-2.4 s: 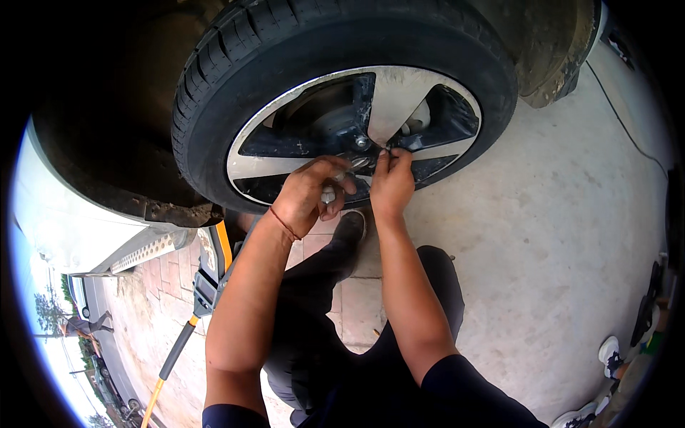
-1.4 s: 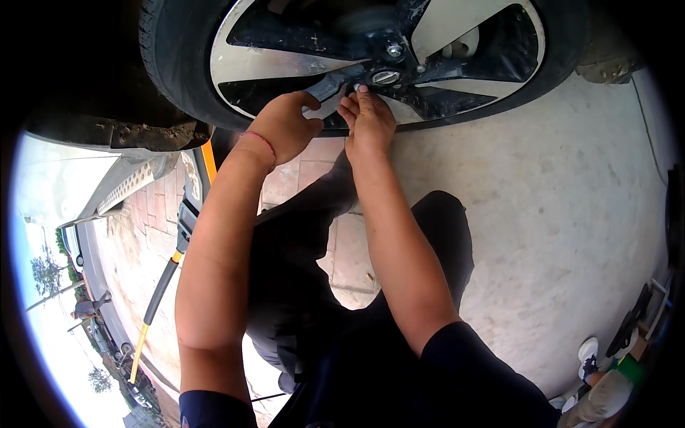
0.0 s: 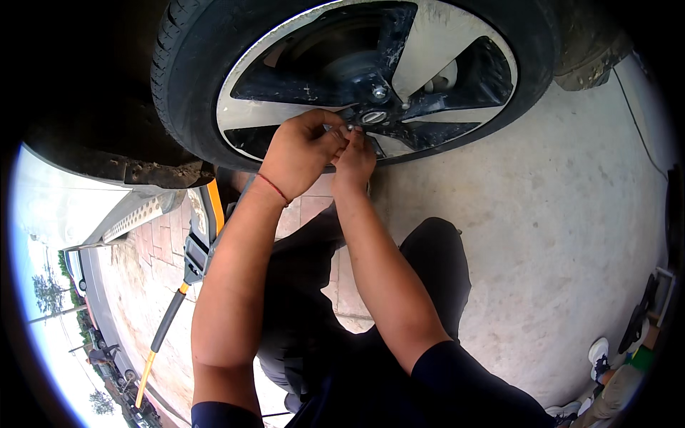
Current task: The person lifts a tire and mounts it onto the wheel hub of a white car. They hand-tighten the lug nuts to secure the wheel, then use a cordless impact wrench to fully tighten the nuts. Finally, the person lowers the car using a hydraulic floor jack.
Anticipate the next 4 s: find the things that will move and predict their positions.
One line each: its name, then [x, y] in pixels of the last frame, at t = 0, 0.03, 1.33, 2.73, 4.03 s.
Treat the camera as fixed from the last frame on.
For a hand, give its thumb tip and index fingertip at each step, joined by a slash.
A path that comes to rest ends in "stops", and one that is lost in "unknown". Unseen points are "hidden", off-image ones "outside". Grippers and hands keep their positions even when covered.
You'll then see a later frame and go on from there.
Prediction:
silver lug nut: [350, 127] [350, 127] [350, 129] [350, 130] [345, 113]
left hand: [342, 132]/[343, 128] [342, 132]/[344, 128] [341, 132]/[344, 132] [344, 125]/[349, 127] [319, 174]/[311, 152]
right hand: [354, 127]/[345, 134] [354, 127]/[345, 133] [351, 126]/[342, 134] [354, 130]/[347, 135] [349, 113]/[348, 116]

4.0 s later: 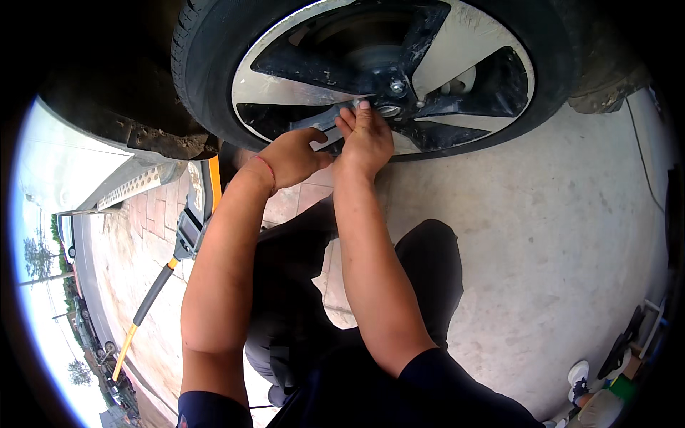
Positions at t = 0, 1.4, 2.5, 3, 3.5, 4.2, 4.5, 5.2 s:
cordless impact wrench: hidden [277, 268] [283, 206] [375, 232] [422, 215] [407, 194] [405, 193] [375, 206]
silver lug nut: [358, 104] [370, 91] [360, 119] [360, 119] [360, 119] [360, 119] [360, 119] hidden
left hand: [325, 160]/[319, 138] [240, 293]/[233, 292] [282, 231]/[262, 210] [332, 156]/[348, 166] [411, 137]/[416, 149] [409, 131]/[412, 143] [408, 129]/[413, 144] [368, 135]/[384, 150]
right hand: [362, 104]/[360, 106] [376, 94]/[372, 100] [292, 234]/[283, 198] [384, 243]/[385, 204] [417, 225]/[437, 187] [413, 195]/[423, 159] [413, 194]/[421, 160] [389, 215]/[398, 172]

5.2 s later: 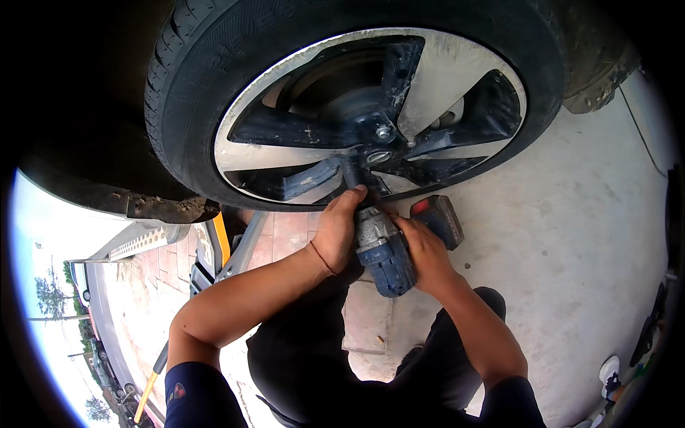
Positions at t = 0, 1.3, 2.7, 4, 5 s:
cordless impact wrench: [383, 246] [392, 241] [398, 245] [377, 245] [396, 212]
left hand: [363, 184]/[381, 196] [410, 186]/[415, 198] [394, 189]/[395, 198] [384, 190]/[386, 200] [403, 146]/[404, 159]
right hand: [396, 259]/[399, 217] [399, 265]/[423, 222] [402, 263]/[415, 219] [387, 264]/[400, 218] [389, 233]/[415, 180]

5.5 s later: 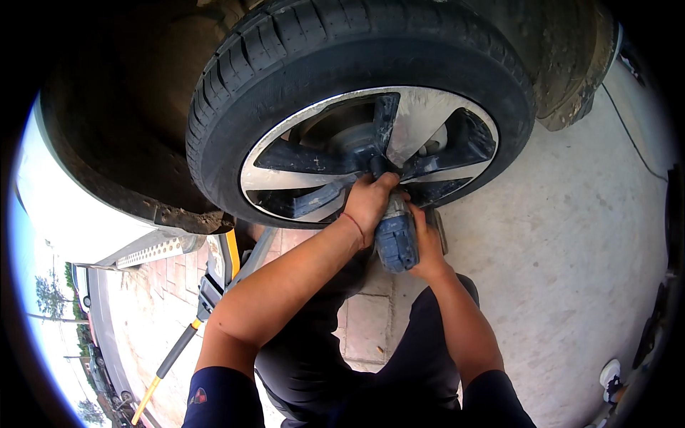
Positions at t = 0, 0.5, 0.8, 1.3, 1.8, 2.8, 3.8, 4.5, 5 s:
cordless impact wrench: [396, 230] [396, 230] [396, 231] [399, 266] [377, 248] [370, 245] [401, 241] [402, 250] [367, 242]
left hand: [396, 176]/[395, 180] [394, 170]/[396, 181] [392, 168]/[397, 181] [391, 208]/[395, 215] [369, 198]/[360, 204] [366, 189]/[365, 199] [393, 190]/[390, 196] [396, 201]/[394, 209] [358, 188]/[365, 197]
right hand: [386, 243]/[408, 199] [388, 243]/[408, 200] [389, 243]/[408, 200] [396, 273]/[410, 232] [375, 258]/[385, 222] [373, 256]/[380, 219] [400, 251]/[409, 214] [407, 263]/[413, 225] [364, 260]/[379, 216]

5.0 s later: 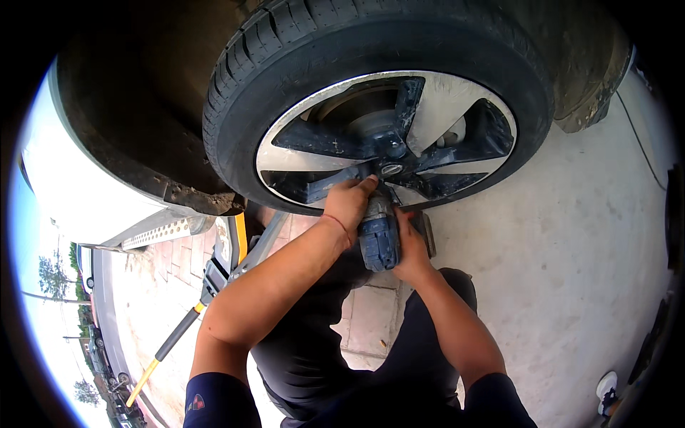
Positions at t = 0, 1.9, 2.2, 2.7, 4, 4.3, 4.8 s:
cordless impact wrench: [379, 230] [410, 219] [415, 227] [434, 227] [435, 250] [399, 284] [239, 338]
left hand: [373, 174]/[379, 184] [397, 150]/[409, 168] [398, 159]/[417, 184] [427, 170]/[419, 177] [438, 190]/[435, 196] [412, 221]/[402, 220] [244, 296]/[253, 299]
right hand: [375, 248]/[393, 204] [394, 235]/[417, 187] [401, 240]/[422, 193] [419, 241]/[439, 199] [425, 262]/[444, 216] [386, 276]/[389, 255] [343, 292]/[343, 272]

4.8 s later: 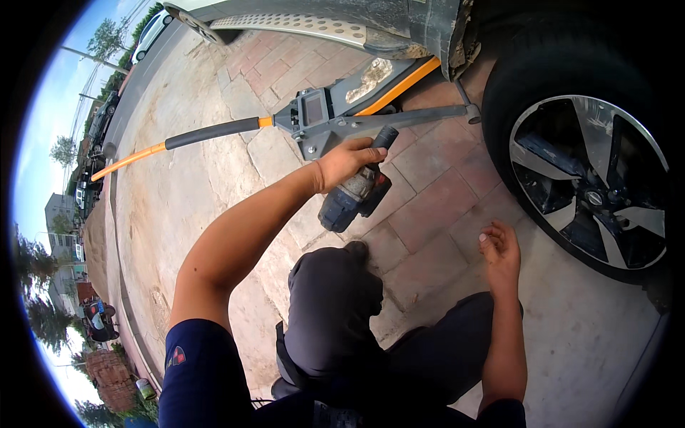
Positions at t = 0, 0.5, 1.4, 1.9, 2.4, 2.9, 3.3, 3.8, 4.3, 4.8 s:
cordless impact wrench: [354, 193] [308, 196] [300, 187] stops
hydraulic floor jack with orange handle: [319, 113] [319, 113] [319, 113] [338, 127] [321, 113] [323, 114] [314, 109] [300, 102] [308, 106] [307, 104]
left hand: [384, 151]/[382, 161] [318, 179]/[315, 184] [174, 179]/[175, 161] [162, 168]/[164, 158] [135, 137]/[137, 135] [133, 140]/[134, 139] [125, 144]/[125, 143] [114, 131]/[116, 131] [127, 129]/[131, 126] [131, 118]/[135, 116]
right hand: [479, 238]/[489, 222] [473, 218]/[478, 212] [344, 333]/[348, 330] [192, 157]/[194, 167] [182, 112]/[183, 113] [189, 119]/[185, 130] [179, 122]/[176, 133] [166, 106]/[168, 110] [169, 102]/[173, 125] [165, 94]/[164, 103]

